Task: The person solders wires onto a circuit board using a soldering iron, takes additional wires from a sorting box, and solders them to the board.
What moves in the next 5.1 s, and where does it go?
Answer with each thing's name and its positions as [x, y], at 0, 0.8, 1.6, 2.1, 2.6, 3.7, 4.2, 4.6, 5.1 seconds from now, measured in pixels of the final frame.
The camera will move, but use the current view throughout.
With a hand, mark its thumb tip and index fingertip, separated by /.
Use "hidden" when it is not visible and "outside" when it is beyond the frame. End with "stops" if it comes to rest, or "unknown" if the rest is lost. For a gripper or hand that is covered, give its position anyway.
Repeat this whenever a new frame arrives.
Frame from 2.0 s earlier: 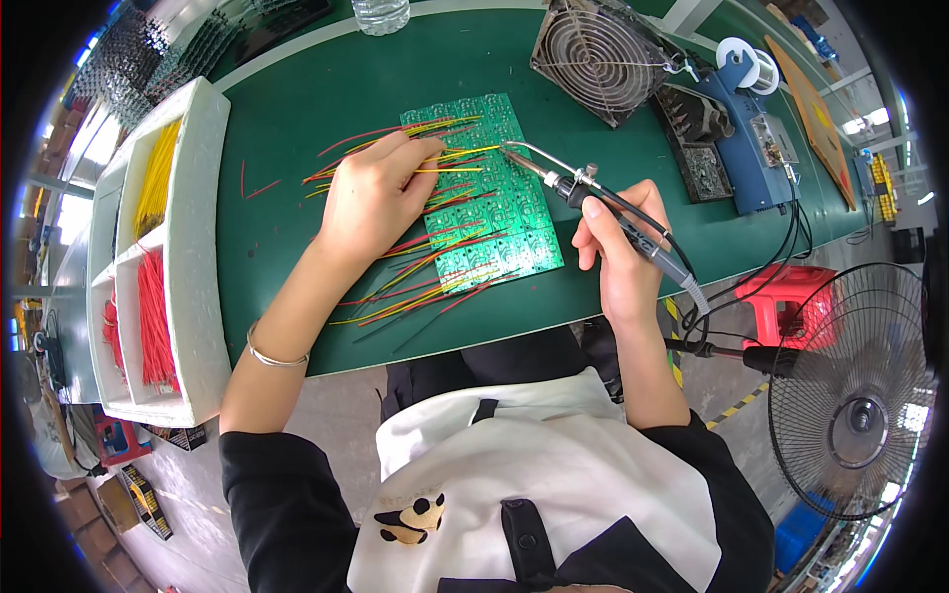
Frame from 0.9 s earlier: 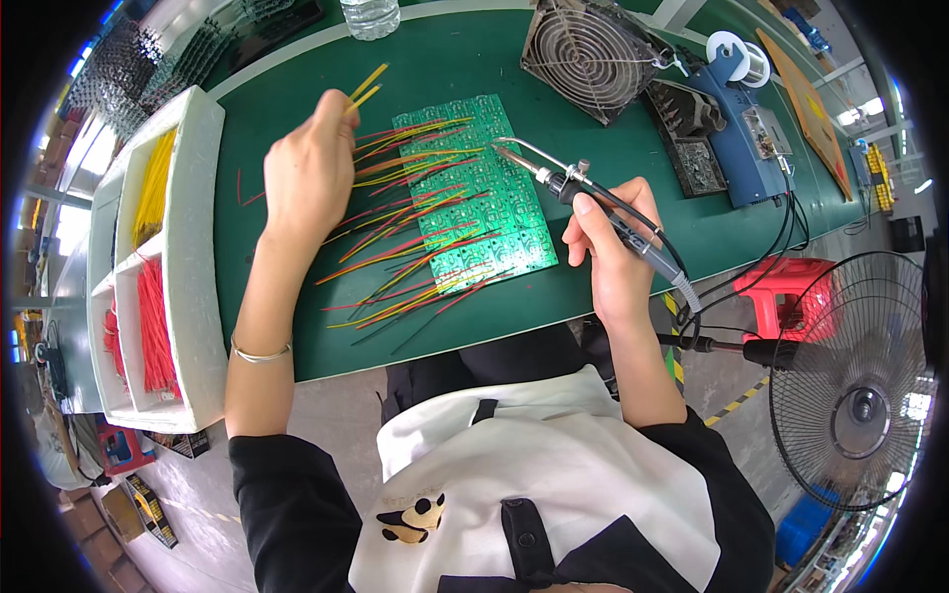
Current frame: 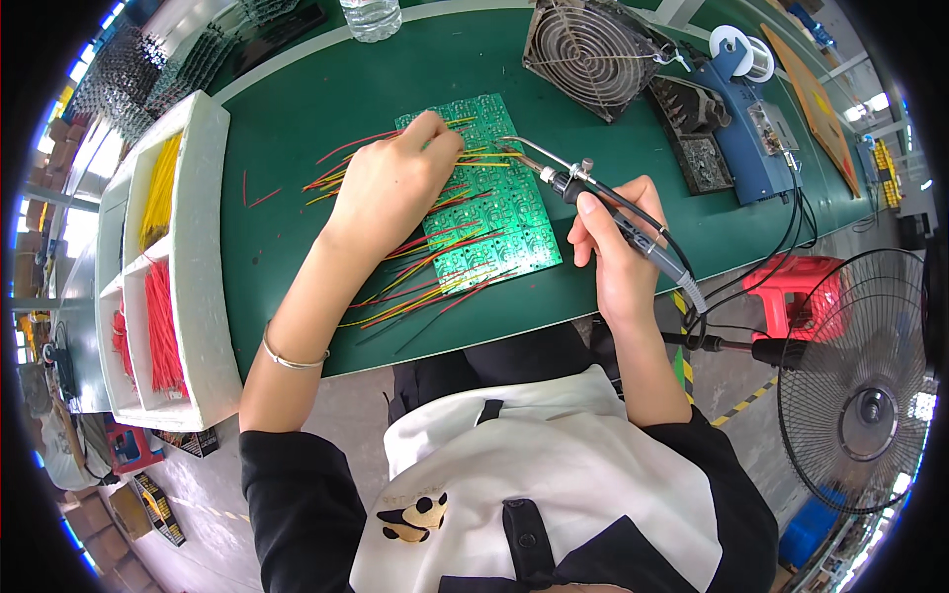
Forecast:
soldering iron with solder feed tube: hidden [598, 210] [599, 210] [600, 210] [601, 210] [662, 187] [658, 190] [630, 209] [636, 211]
small bunch of yellow wires: [457, 159] [460, 166] [462, 170] [465, 172] [467, 173] [456, 184] [431, 152] [437, 160] [442, 177]
left hand: [444, 159]/[446, 150] [445, 153]/[444, 149] [442, 168]/[457, 151] [442, 168]/[457, 149] [440, 170]/[459, 150] [481, 227]/[455, 180] [431, 158]/[430, 147] [439, 166]/[435, 154] [444, 176]/[441, 175]

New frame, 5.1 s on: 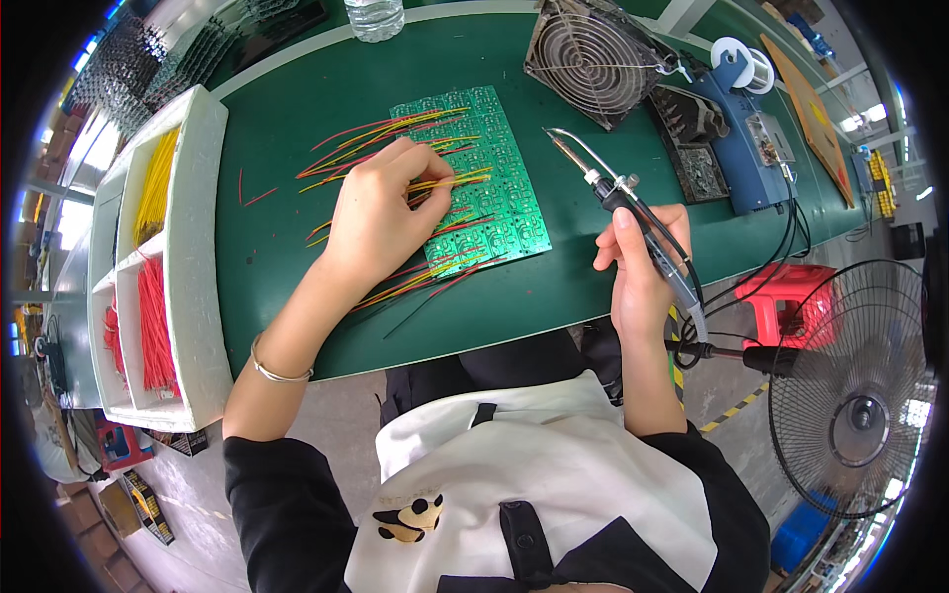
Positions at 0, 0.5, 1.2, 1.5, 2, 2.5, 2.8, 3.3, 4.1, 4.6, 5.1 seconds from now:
soldering iron with solder feed tube: [633, 219] [626, 220] [602, 238] [599, 237] [606, 235] [659, 206] [660, 205] [657, 201] [631, 219] [629, 222] [601, 242]
green circuit board panel: [469, 178] [469, 178] [469, 178] [469, 178] [469, 178] [469, 178] [469, 178] [460, 149] stops
small bunch of yellow wires: [440, 181] [438, 183] [440, 182] [441, 182] [440, 182] [439, 179] [421, 158] [457, 206] [455, 175] stops
left hand: [442, 180]/[439, 178] [438, 187]/[435, 181] [433, 194]/[432, 182] [433, 194]/[432, 182] [436, 190]/[433, 181] [431, 181]/[436, 169] [408, 159]/[419, 150] [480, 242]/[449, 201] [443, 185]/[453, 174] stops
right hand: [621, 211]/[636, 218] [617, 214]/[633, 223] [586, 229]/[610, 236] [588, 225]/[609, 236] [596, 227]/[615, 235] [656, 202]/[665, 212] [654, 199]/[665, 209] [649, 194]/[659, 203] [618, 215]/[638, 218] [614, 219]/[635, 224] [589, 236]/[614, 240]

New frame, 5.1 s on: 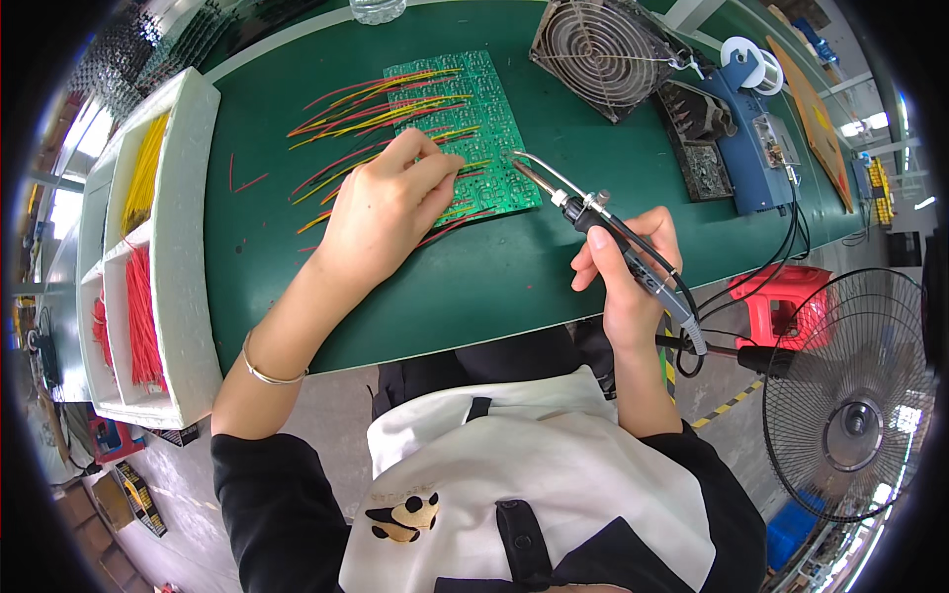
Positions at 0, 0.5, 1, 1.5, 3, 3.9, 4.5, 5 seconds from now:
soldering iron with solder feed tube: [607, 237] [600, 236] [598, 237] [614, 234] [668, 206] [638, 223] [623, 237] [602, 247]
small bunch of yellow wires: [455, 166] [457, 167] [456, 167] [456, 167] [405, 94] [463, 170] stops
right hand: [595, 231]/[620, 236] [588, 230]/[613, 234] [584, 232]/[610, 236] [608, 228]/[626, 236] [667, 198]/[668, 211] [635, 220]/[649, 228] [617, 235]/[637, 240] [588, 243]/[615, 246]

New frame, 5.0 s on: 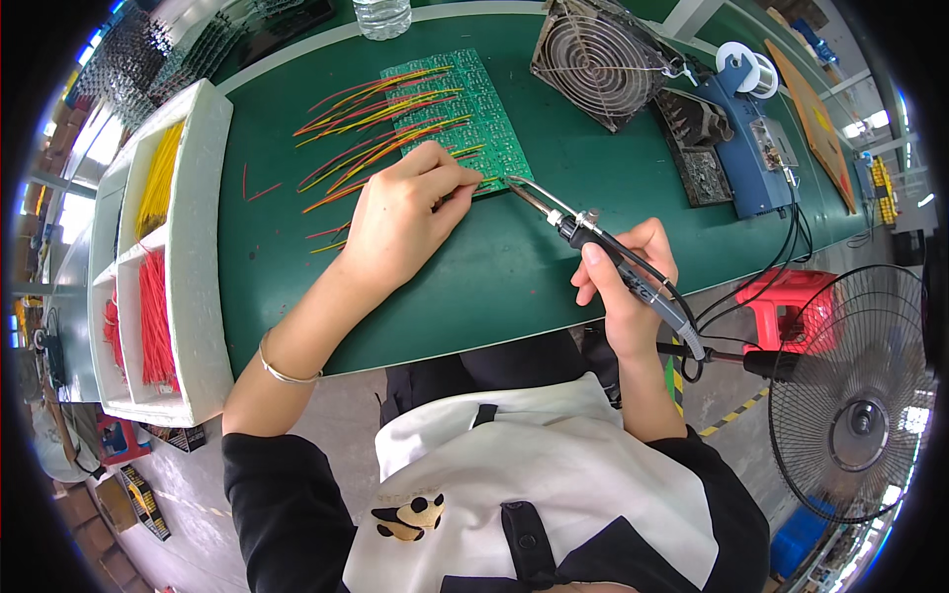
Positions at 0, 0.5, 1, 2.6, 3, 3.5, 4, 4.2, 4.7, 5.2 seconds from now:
soldering iron with solder feed tube: [602, 252] [603, 252] hidden [683, 194] stops
small bunch of red wires: hidden hidden hidden hidden hidden hidden hidden [145, 287] [123, 286] [114, 300]
left hand: [463, 190]/[472, 180] [466, 192]/[473, 181] [462, 190]/[474, 178] [392, 236]/[357, 217] [164, 277]/[148, 292] [137, 285]/[140, 284] [156, 281]/[149, 298] [151, 287]/[147, 292] [123, 287]/[134, 290] [120, 286]/[131, 287]

